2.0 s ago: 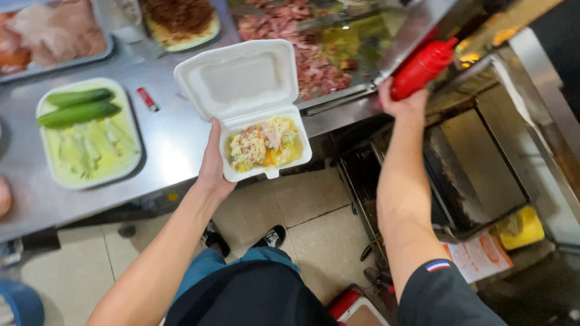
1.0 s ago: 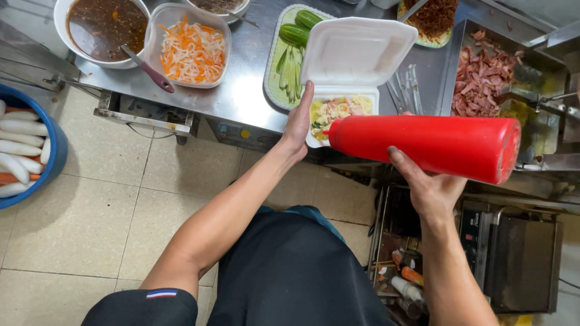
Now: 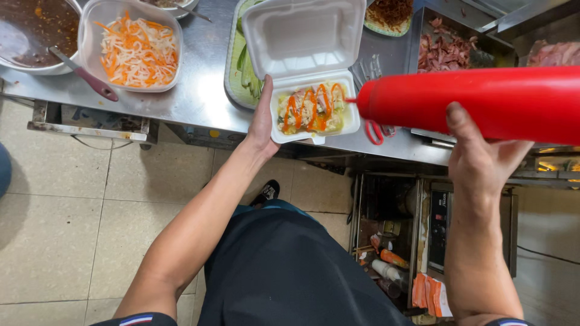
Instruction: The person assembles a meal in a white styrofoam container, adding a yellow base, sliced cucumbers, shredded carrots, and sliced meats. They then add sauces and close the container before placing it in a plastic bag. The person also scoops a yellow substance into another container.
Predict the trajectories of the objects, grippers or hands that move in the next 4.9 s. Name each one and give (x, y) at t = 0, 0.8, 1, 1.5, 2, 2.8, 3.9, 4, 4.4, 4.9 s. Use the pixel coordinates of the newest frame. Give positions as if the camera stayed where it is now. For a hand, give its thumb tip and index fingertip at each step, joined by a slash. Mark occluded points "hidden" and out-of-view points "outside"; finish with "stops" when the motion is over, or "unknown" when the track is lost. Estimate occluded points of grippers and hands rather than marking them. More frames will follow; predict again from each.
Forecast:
white styrofoam clamshell container: (308, 72) (344, 55) (358, 56) (318, 58) (114, 134) (32, 206) (37, 178) (34, 185) (17, 194) (21, 200)
red squeeze bottle: (471, 103) (469, 102) (484, 105) (510, 134) stops
metal ladle with maroon handle: (80, 71) (80, 71) (80, 71) (80, 71) (87, 83) (98, 101) (119, 172) (107, 165) (95, 158) (31, 247)
left hand: (268, 80)/(296, 84) (300, 65)/(333, 66) (311, 55)/(344, 61) (270, 70)/(301, 66) (85, 169)/(124, 130) (35, 246)/(59, 200) (37, 217)/(76, 182) (35, 221)/(73, 185) (13, 240)/(54, 189) (21, 230)/(62, 180)
right hand: (453, 116)/(512, 91) (479, 114)/(450, 101) (476, 111)/(457, 98) (479, 144)/(466, 131) (246, 115)/(243, 89) (138, 97)/(130, 85) (205, 124)/(201, 114) (207, 118)/(205, 112) (234, 111)/(228, 99) (201, 189)/(190, 171)

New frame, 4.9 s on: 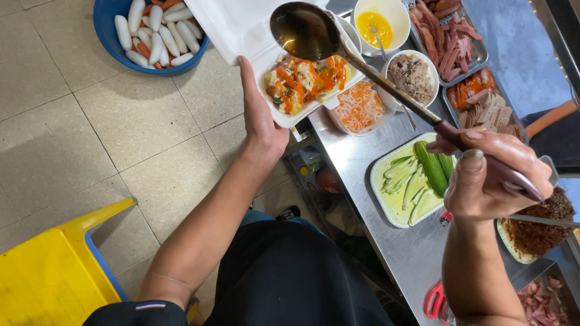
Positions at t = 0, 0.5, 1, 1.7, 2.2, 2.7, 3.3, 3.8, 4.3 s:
white styrofoam clamshell container: (272, 47) (284, 43) (269, 50) (358, 77) (441, 154) (492, 173) (461, 168) (463, 186) (463, 186)
metal ladle with maroon handle: (394, 93) (421, 71) (423, 53) outside outside stops
left hand: (241, 64)/(266, 55) (239, 70)/(261, 59) (231, 74)/(255, 59) (292, 55)/(336, 72) (426, 85)/(441, 122) (473, 165)/(474, 163) (463, 125)/(464, 129) (515, 68)/(524, 90) outside
right hand: (477, 153)/(473, 135) (488, 124)/(490, 118) (477, 89)/(467, 83) (403, 86)/(410, 71) (478, 159)/(443, 154) (500, 190)/(503, 167) (457, 174)/(476, 167) (532, 74)/(562, 35) unknown

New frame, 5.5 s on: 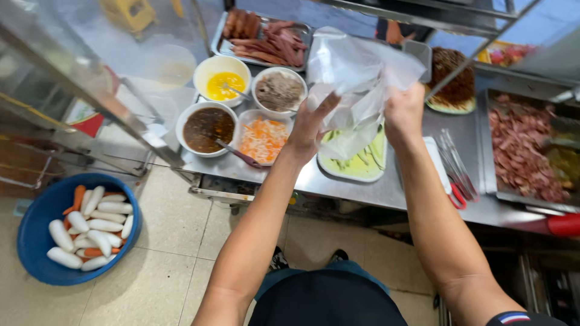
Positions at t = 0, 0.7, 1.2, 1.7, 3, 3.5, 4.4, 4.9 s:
white styrofoam clamshell container: (435, 165) (435, 165) (435, 165) (435, 165) (407, 157) (398, 154) (393, 143) (422, 168)
clear plastic bag: (358, 86) (375, 141) (375, 156) (364, 154) (361, 121) (386, 119) (401, 146) (433, 170)
left hand: (323, 96)/(329, 85) (315, 110)/(336, 105) (352, 150)/(348, 158) (343, 149)/(339, 149) (336, 104)/(344, 89) (415, 140)/(422, 111) (415, 145)/(410, 128) (543, 145)/(540, 124)
right hand: (388, 78)/(379, 72) (408, 133)/(396, 127) (404, 143)/(405, 135) (396, 152)/(396, 148) (409, 157)/(406, 152) (412, 155)/(393, 150) (385, 154)/(382, 153) (443, 160)/(434, 160)

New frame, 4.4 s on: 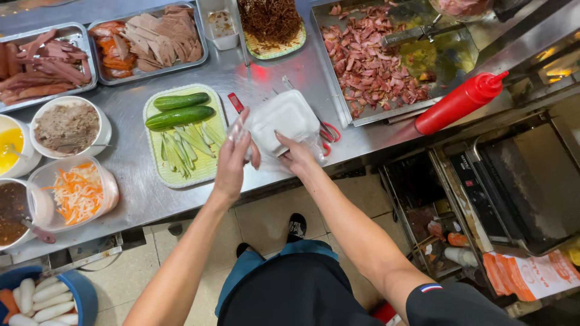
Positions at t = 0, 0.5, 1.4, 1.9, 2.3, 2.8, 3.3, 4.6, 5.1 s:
white styrofoam clamshell container: (284, 122) (305, 145) (305, 145) (305, 145) (305, 145) (305, 145) (359, 133) hidden hidden
clear plastic bag: (276, 129) (304, 147) (304, 147) (304, 147) (304, 147) (328, 117) (370, 117) hidden hidden
left hand: (252, 137)/(253, 116) (358, 100)/(355, 75) outside outside (347, 141)/(317, 110) (297, 102)/(301, 103) (378, 55)/(378, 50) (389, 35)/(386, 27) (371, 42)/(365, 26)
right hand: (280, 136)/(281, 135) (320, 130)/(319, 129) unknown

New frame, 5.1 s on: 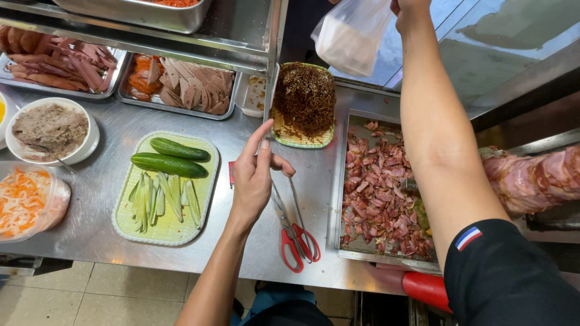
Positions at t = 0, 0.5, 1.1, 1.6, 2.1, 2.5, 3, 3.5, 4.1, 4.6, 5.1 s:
folded banknotes: hidden (360, 33) (344, 154) (131, 277) hidden hidden hidden hidden hidden hidden hidden
left hand: (270, 145)/(275, 125) (291, 163)/(292, 142) (182, 242)/(188, 226) (90, 317)/(103, 302) outside outside outside unknown

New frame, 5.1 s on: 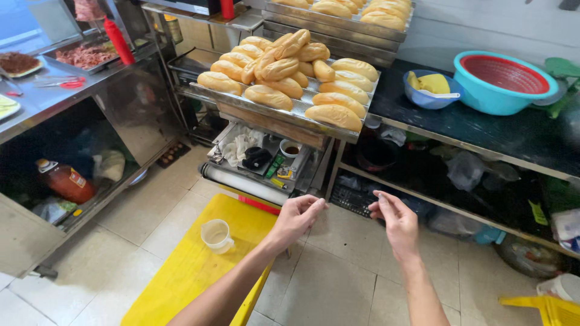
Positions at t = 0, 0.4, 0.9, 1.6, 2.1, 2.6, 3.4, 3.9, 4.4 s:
left hand: (324, 203)/(329, 211) (372, 185)/(364, 184) (249, 214)/(243, 221) (41, 309)/(35, 298) outside (29, 79)/(30, 75) outside outside outside
right hand: (382, 201)/(375, 195) (381, 132)/(362, 136) (260, 167)/(247, 172) (101, 205)/(94, 214) (80, 133)/(78, 135) (89, 59)/(88, 59) outside outside unknown

